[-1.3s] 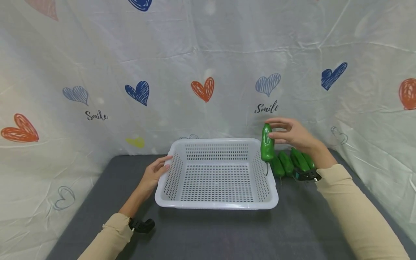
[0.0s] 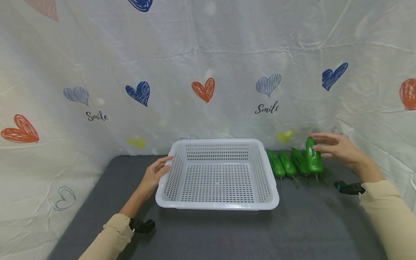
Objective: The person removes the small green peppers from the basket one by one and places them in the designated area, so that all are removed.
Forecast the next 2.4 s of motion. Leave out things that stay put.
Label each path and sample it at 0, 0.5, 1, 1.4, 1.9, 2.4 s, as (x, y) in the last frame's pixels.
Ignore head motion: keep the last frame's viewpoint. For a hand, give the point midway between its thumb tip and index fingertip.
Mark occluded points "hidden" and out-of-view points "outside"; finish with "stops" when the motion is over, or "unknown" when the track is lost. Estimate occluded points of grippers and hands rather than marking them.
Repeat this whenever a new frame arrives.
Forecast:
small green pepper: (314, 157) (321, 159) (328, 161) (328, 162) stops
right hand: (311, 142) (319, 145) (324, 147) (324, 149) (322, 152) (321, 153)

